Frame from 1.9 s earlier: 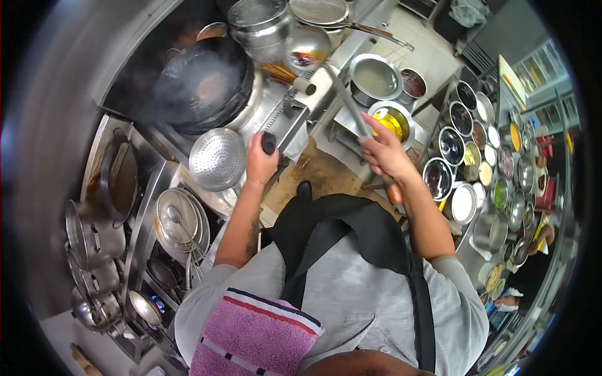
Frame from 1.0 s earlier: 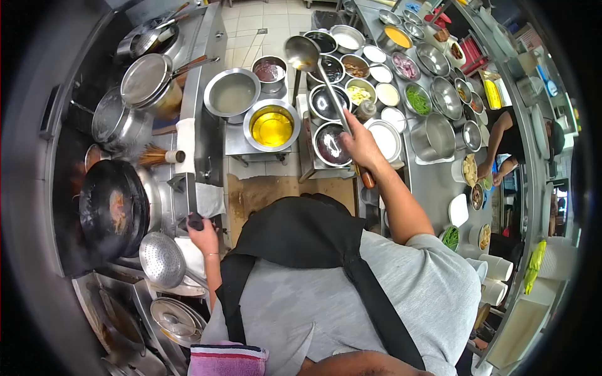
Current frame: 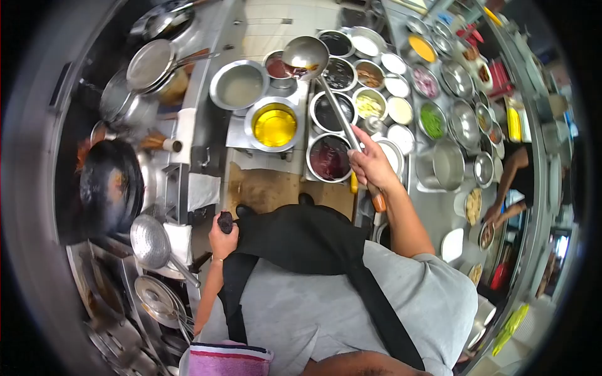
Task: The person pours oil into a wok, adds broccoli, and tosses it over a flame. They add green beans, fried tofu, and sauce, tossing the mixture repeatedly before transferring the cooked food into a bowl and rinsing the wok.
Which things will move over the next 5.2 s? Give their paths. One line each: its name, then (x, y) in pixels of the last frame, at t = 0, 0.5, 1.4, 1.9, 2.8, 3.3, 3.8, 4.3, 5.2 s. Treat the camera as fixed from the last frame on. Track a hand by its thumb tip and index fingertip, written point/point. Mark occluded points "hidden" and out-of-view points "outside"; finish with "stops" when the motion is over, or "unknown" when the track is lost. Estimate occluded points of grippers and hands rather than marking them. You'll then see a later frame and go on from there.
long metal ladle with wooden handle: (334, 105) (88, 208) (97, 201) (96, 199) hidden hidden (120, 189) (119, 184) (106, 185)
small dark cloth: (225, 222) (165, 241) (160, 279) (151, 239) (321, 196) (382, 217) (203, 205) (135, 288) (155, 286)
small steel bowl: (436, 273) (436, 273) (436, 273) (436, 273) (436, 273) (436, 264) (245, 186) (132, 259) (145, 259)
bunch of green beans: (437, 273) (437, 273) (437, 273) (437, 273) (437, 273) (435, 264) (247, 185) (135, 258) (150, 258)
left hand: (235, 223)/(225, 212) (170, 241)/(161, 234) (161, 272)/(159, 271) (156, 239)/(149, 234) (326, 204)/(331, 187) (390, 225)/(387, 220) (220, 206)/(218, 202) (135, 279)/(134, 279) (152, 273)/(153, 273)
right hand: (351, 154)/(352, 128) (140, 198)/(130, 180) (130, 178)/(117, 176) (135, 174)/(121, 173) (456, 280)/(462, 279) (448, 273)/(451, 269) (260, 175)/(259, 165) (151, 169)/(138, 164) (125, 176)/(116, 173)

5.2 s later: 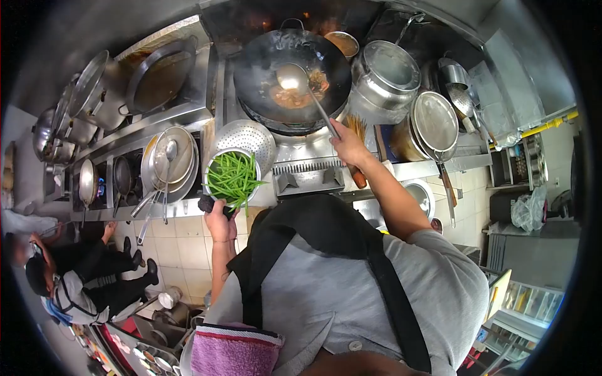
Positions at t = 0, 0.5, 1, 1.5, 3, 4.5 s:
long metal ladle with wooden handle: (319, 110) (327, 110) (319, 109) (338, 85) (324, 113) (329, 123)
small dark cloth: (207, 204) (207, 202) (209, 192) (211, 157) (229, 354) (295, 133)
small steel bowl: (232, 176) (232, 176) (237, 166) (243, 136) (205, 343) hidden
bunch of green beans: (232, 177) (233, 177) (237, 166) (242, 136) (291, 107) (288, 105)
left hand: (223, 199)/(220, 195) (223, 197)/(222, 193) (226, 187)/(224, 185) (231, 154)/(226, 147) (220, 345)/(221, 347) (293, 124)/(297, 128)
right hand: (334, 140)/(332, 119) (344, 141)/(341, 122) (337, 139)/(334, 122) (342, 115)/(345, 96) (340, 136)/(335, 119) (363, 175)/(354, 143)

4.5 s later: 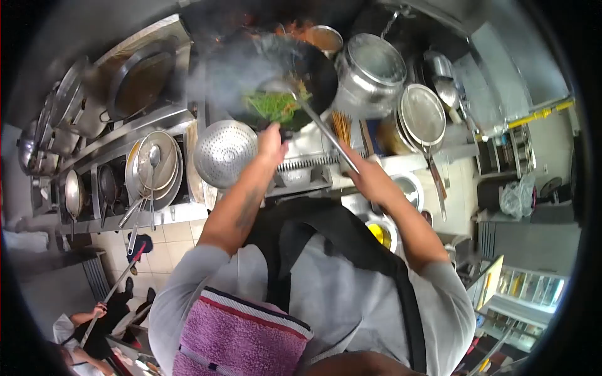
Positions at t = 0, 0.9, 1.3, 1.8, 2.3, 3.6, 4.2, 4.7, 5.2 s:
black wok: (278, 82) (271, 110) (271, 105) (272, 92) (273, 82) (277, 87) (274, 97) (273, 88) (276, 90)
long metal ladle with wooden handle: (316, 122) (317, 122) (319, 118) (330, 92) (319, 96) (308, 128) (331, 133) (318, 121) (313, 106)
small dark cloth: (280, 133) (257, 174) (270, 177) (262, 152) (259, 167) (270, 135) (259, 146) (267, 134) (266, 141)
bunch of green beans: (272, 104) (284, 69) (279, 72) (278, 77) (278, 96) (269, 107) (284, 76) (269, 96) (289, 77)
left hand: (277, 123)/(282, 128) (267, 165)/(270, 170) (266, 161)/(270, 159) (264, 143)/(269, 143) (257, 151)/(265, 163) (267, 129)/(273, 131) (262, 140)/(269, 141) (266, 127)/(270, 130) (269, 138)/(273, 140)
right hand: (353, 174)/(342, 142) (351, 163)/(342, 135) (354, 160)/(342, 133) (359, 139)/(355, 109) (343, 127)/(335, 105) (341, 175)/(331, 143) (375, 173)/(359, 145) (352, 155)/(341, 129) (340, 147)/(332, 120)

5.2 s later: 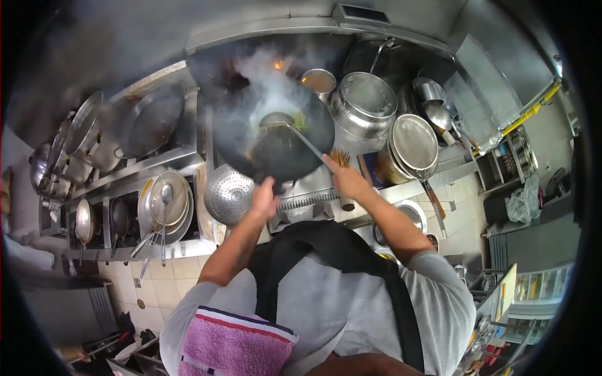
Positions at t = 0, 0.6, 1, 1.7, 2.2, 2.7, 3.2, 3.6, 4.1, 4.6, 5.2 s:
black wok: (275, 133) (275, 126) (275, 122) (273, 135) (274, 132) (272, 139) (271, 150) (272, 153) (275, 126) (276, 127) (275, 131)
long metal ladle with wooden handle: (309, 146) (313, 157) (403, 90) (317, 171) (312, 153) (307, 147) (317, 156) (316, 149) (312, 130) (315, 135) (316, 153)
small dark cloth: (269, 180) (273, 167) (267, 164) (269, 171) (270, 172) (266, 195) (258, 202) (260, 199) (263, 162) stops
bunch of green beans: (286, 121) (279, 149) (281, 138) (271, 149) (278, 130) (287, 121) (281, 117) (281, 114) (281, 124) (281, 136) (275, 136)
left hand: (271, 177)/(275, 179) (272, 161)/(274, 165) (274, 161)/(276, 165) (267, 164)/(271, 167) (269, 167)/(275, 168) (269, 189)/(272, 187) (270, 206)/(274, 201) (272, 196)/(274, 192) (271, 159)/(273, 163) stops
right hand: (336, 181)/(326, 158) (344, 186)/(333, 165) (401, 119)/(408, 104) (357, 198)/(342, 175) (343, 180)/(332, 160) (334, 183)/(329, 160) (351, 191)/(340, 166) (343, 189)/(336, 163) (334, 164)/(329, 141) (333, 167)/(329, 145) (334, 182)/(333, 162)

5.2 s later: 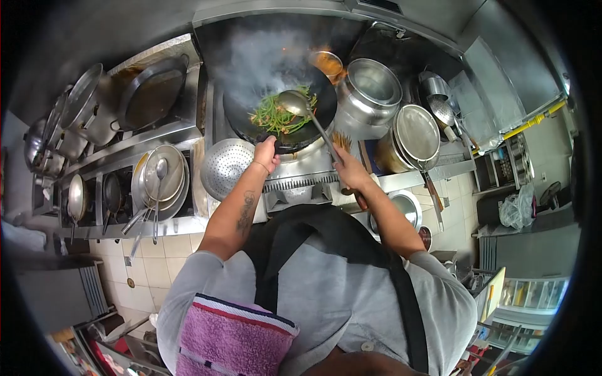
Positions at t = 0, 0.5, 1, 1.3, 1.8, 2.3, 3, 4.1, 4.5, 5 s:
black wok: (280, 107) (281, 105) (282, 105) (278, 118) (279, 110) (276, 114) (266, 129) outside outside outside
long metal ladle with wooden handle: (321, 133) (323, 134) (324, 140) (322, 162) (325, 146) (317, 139) (294, 183) outside outside outside
small dark cloth: (267, 140) (268, 140) (269, 140) (268, 152) (265, 151) (261, 153) (248, 175) outside outside outside
bunch of green beans: (279, 113) (282, 114) (282, 111) (300, 132) (287, 106) (286, 110) (284, 115) outside outside outside
left hand: (275, 137)/(276, 142) (274, 137)/(275, 142) (275, 136)/(276, 142) (269, 147)/(272, 149) (271, 147)/(275, 150) (271, 156)/(274, 159) (256, 179)/(253, 173) outside outside outside
right hand: (337, 163)/(337, 143) (338, 165)/(339, 144) (335, 175)/(335, 157) (370, 204)/(357, 175) (360, 177)/(348, 152) (344, 179)/(336, 155) (291, 195)/(296, 180) outside outside outside

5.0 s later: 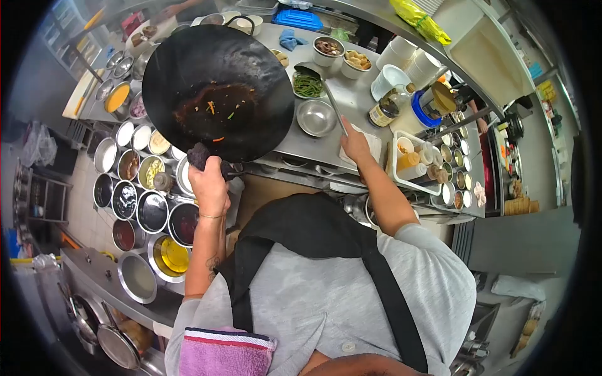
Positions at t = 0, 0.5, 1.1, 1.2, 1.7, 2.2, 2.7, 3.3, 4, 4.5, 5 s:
black wok: (218, 92) (233, 84) (261, 61) (258, 62) (268, 53) (274, 44) (279, 36) (219, 116) outside outside outside
long metal ladle with wooden handle: (332, 102) (344, 82) (300, 103) (326, 109) (336, 107) (340, 108) (339, 92) (267, 99) (180, 343) outside outside
small dark cloth: (199, 156) (217, 137) (230, 99) (228, 100) (241, 89) (252, 80) (259, 69) (218, 198) outside outside (298, 375)
left hand: (216, 156)/(215, 156) (229, 135)/(231, 140) (243, 101)/(246, 104) (243, 102)/(244, 105) (257, 90)/(257, 93) (267, 83)/(268, 82) (275, 67)/(272, 66) (227, 183)/(231, 182) outside outside outside
right hand: (345, 138)/(343, 115) (362, 128)/(361, 101) (339, 140)/(327, 116) (369, 143)/(356, 123) (375, 139)/(364, 118) (370, 146)/(363, 124) (365, 131)/(360, 109) (328, 132)/(312, 114) (211, 326)/(204, 325) outside outside

